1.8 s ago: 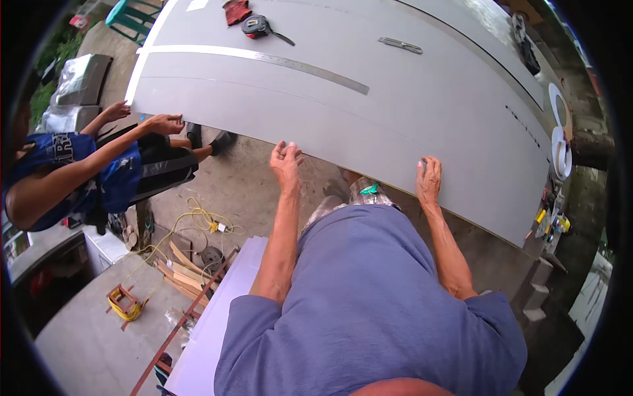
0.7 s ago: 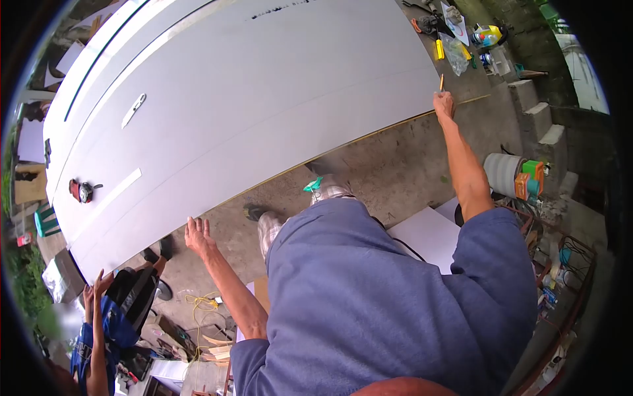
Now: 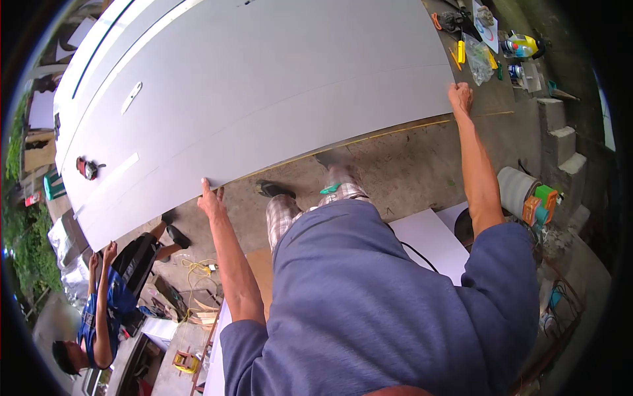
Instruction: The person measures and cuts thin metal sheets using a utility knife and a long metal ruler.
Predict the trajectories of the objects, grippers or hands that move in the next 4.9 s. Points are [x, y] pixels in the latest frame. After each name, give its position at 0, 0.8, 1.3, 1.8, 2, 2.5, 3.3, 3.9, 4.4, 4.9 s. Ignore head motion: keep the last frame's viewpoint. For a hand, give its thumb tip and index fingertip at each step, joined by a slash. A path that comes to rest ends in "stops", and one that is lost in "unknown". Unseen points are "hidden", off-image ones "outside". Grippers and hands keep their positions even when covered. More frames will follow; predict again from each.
large gray metal sheet: [228, 94] [195, 121] [198, 129] [194, 135] [198, 131] [224, 123] [282, 104] [270, 119] [267, 123] [228, 136]
left hand: [203, 178]/[206, 181] [197, 190]/[199, 190] [203, 203]/[207, 203] [204, 207]/[208, 208] [207, 207]/[211, 207] [236, 193]/[240, 189] [247, 208]/[248, 205] [248, 208]/[250, 204] [261, 198]/[260, 197] [261, 203]/[263, 205]
right hand: [452, 83]/[459, 84] [444, 90]/[451, 95] [449, 108]/[454, 111] [452, 105]/[453, 106] [452, 107]/[452, 108] [448, 112]/[450, 113] [455, 134]/[460, 139] [454, 139]/[456, 143] [461, 126]/[468, 118] [374, 87]/[366, 67]

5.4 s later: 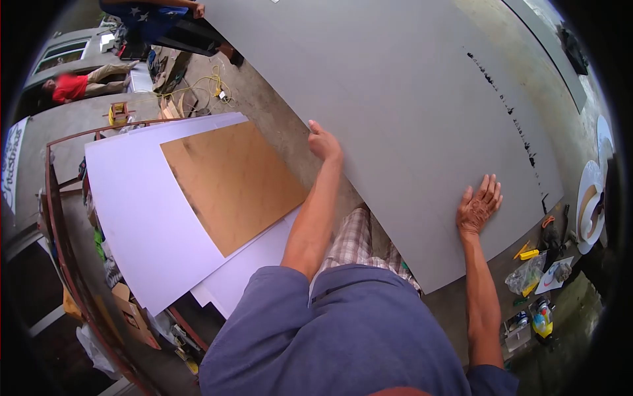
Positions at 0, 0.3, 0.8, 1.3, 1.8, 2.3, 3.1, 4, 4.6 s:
large gray metal sheet: [371, 54] [373, 65] [386, 120] [384, 114] [417, 107] [389, 47] [382, 50] [385, 46] [379, 47]
left hand: [309, 121]/[326, 137] [310, 121]/[326, 136] [351, 164]/[360, 184] [345, 166]/[357, 178] [365, 168]/[372, 169] [410, 145]/[422, 148] [382, 159]/[395, 168] [405, 139]/[422, 140] [386, 152]/[403, 159]

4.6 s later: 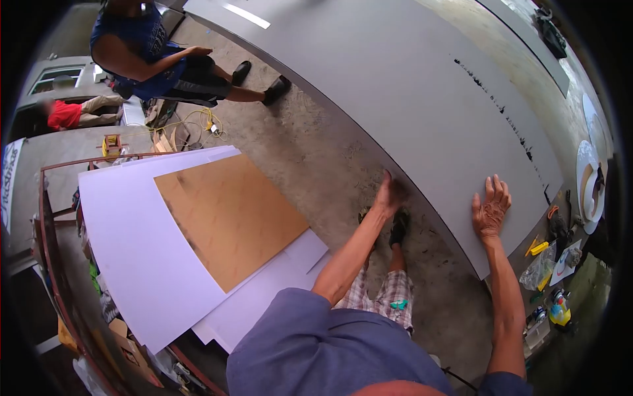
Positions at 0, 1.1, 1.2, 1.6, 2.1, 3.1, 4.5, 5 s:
large gray metal sheet: [371, 64] [380, 100] [376, 86] [367, 65] [361, 46] [357, 50] [393, 84] [367, 64]
left hand: [386, 171]/[404, 177] [363, 173]/[379, 178] [346, 190]/[367, 197] [360, 169]/[375, 176] [346, 180]/[366, 185] [344, 153]/[355, 163] [350, 155]/[362, 157] [348, 155]/[356, 164]
right hand: [478, 196]/[490, 178] [478, 196]/[489, 179] [479, 195]/[489, 178] [478, 196]/[490, 178] [477, 200]/[491, 181] [456, 148]/[466, 129] [452, 148]/[463, 132] [454, 152]/[462, 136]

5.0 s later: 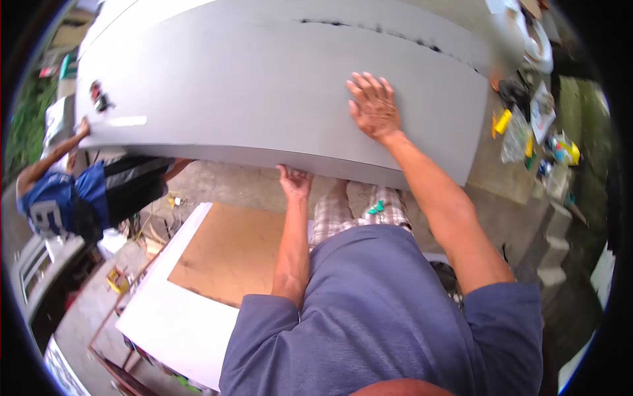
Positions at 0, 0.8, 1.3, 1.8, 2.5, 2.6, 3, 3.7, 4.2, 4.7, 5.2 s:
large gray metal sheet: [228, 89] [212, 95] [216, 84] [219, 86] [211, 94] [210, 94] [216, 88] [209, 93] stops

